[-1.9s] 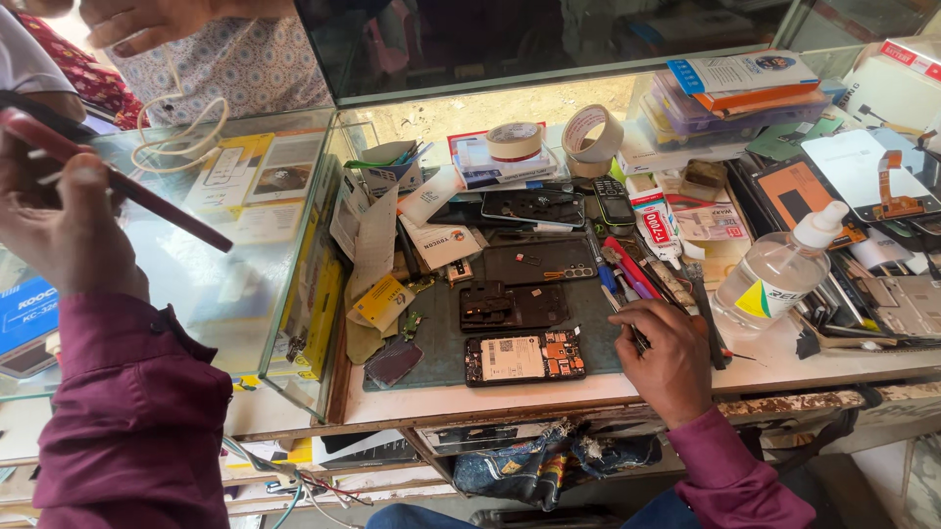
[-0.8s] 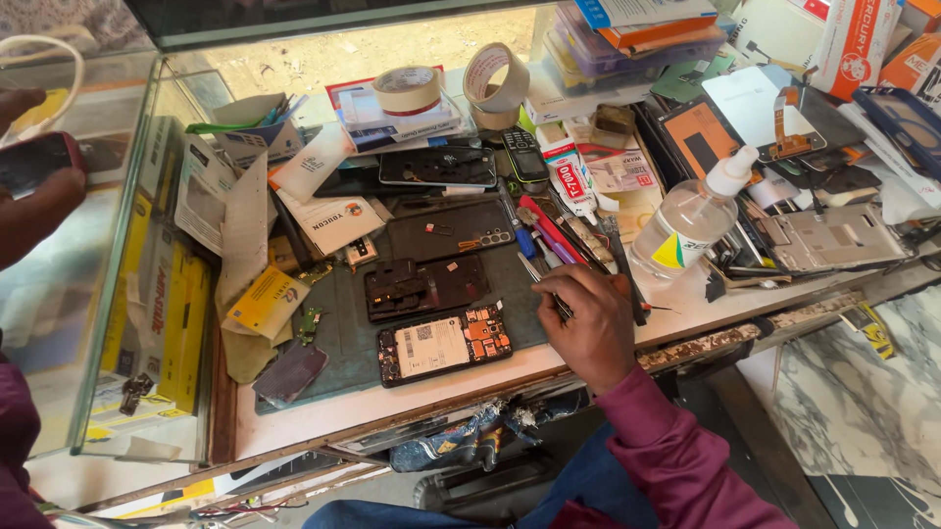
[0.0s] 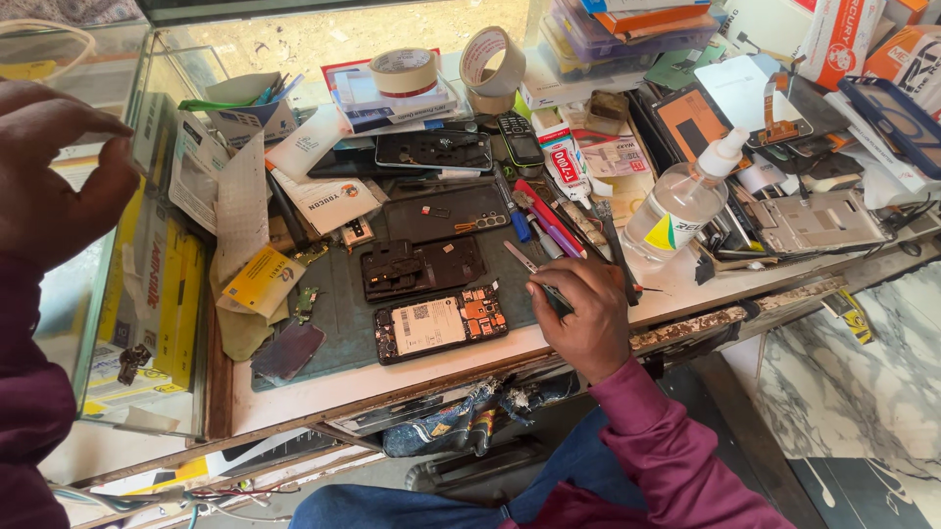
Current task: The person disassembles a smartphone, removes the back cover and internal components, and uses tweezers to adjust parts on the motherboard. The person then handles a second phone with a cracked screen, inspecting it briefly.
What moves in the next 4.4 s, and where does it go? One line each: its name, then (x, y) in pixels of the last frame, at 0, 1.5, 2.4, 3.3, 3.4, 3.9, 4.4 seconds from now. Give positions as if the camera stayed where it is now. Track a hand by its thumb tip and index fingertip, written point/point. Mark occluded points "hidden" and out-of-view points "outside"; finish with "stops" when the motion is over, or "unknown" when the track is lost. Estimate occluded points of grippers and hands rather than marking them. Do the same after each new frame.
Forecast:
dark gray smartphone: hidden hidden hidden outside outside (47, 177) (6, 146)
left hand: (147, 119)/(134, 115) (184, 192)/(166, 190) (179, 182)/(168, 180) (110, 136)/(100, 151) outside outside outside/(50, 297)
right hand: (531, 286)/(537, 277) (548, 351)/(540, 315) unknown

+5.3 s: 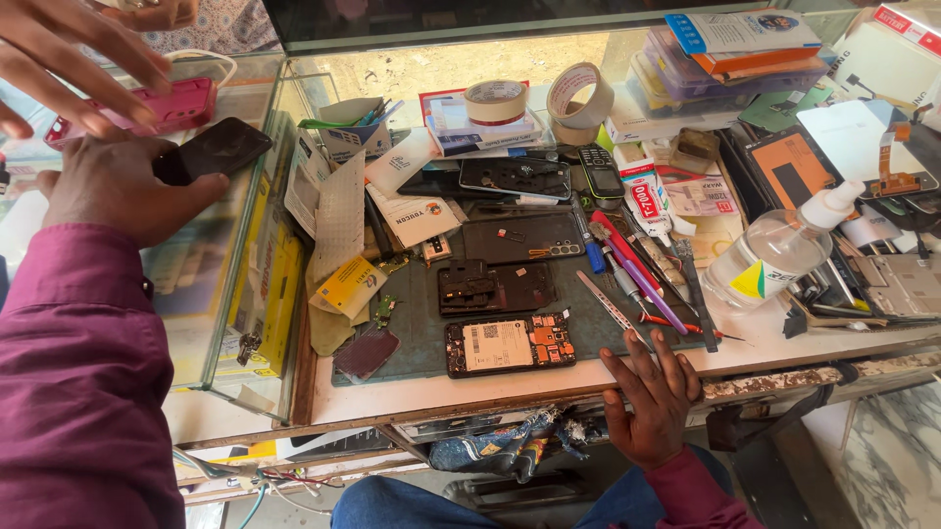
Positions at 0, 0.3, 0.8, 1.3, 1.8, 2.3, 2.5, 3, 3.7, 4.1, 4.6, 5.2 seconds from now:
dark gray smartphone: (198, 159) (203, 157) (197, 160) (181, 176) (169, 169) (119, 136) (146, 255) (508, 451) (525, 461) (584, 478) (576, 472) (577, 469)
left hand: (234, 140)/(195, 99) (231, 181)/(175, 169) (226, 189)/(175, 179) (222, 205)/(160, 184) (204, 208)/(165, 158) (176, 169)/(113, 89) (162, 317)/(200, 181) (458, 454)/(540, 371) (509, 476)/(540, 385) (604, 519)/(561, 413) (632, 528)/(551, 410) (638, 525)/(551, 404)

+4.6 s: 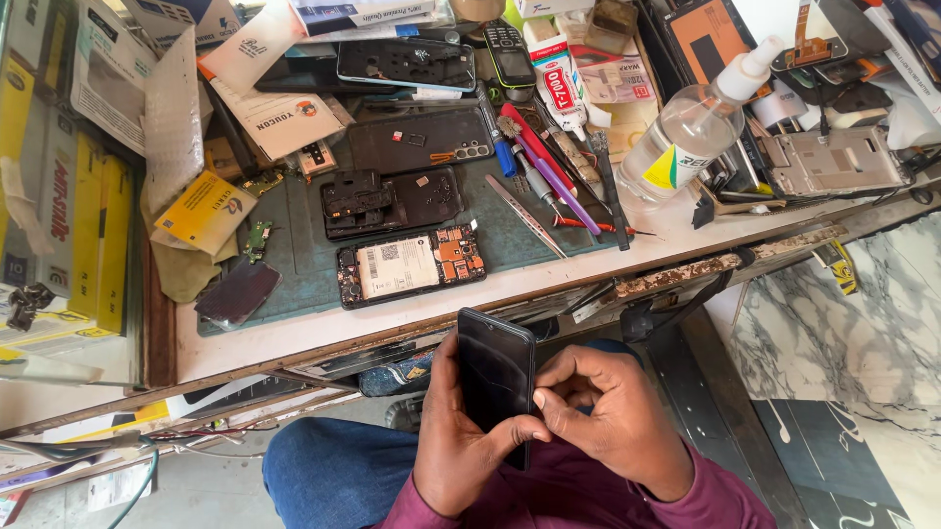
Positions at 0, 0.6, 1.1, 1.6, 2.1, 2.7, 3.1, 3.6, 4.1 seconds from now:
dark gray smartphone: (496, 385) (497, 382) (500, 381) (491, 382) (495, 387) (528, 414) (530, 414) (521, 397) (518, 389)
left hand: (549, 430)/(468, 327) (554, 426)/(467, 322) (550, 430)/(471, 325) (540, 423)/(468, 323) (536, 424)/(471, 322) (518, 444)/(526, 357) (516, 437)/(534, 361) (558, 438)/(503, 329) (558, 426)/(488, 326)
right hand: (539, 400)/(543, 398) (539, 392)/(546, 389) (541, 397)/(550, 392) (534, 391)/(534, 387) (536, 391)/(526, 384) (551, 417)/(545, 407) (549, 411)/(545, 404) (557, 399)/(552, 393) (559, 388)/(548, 368)

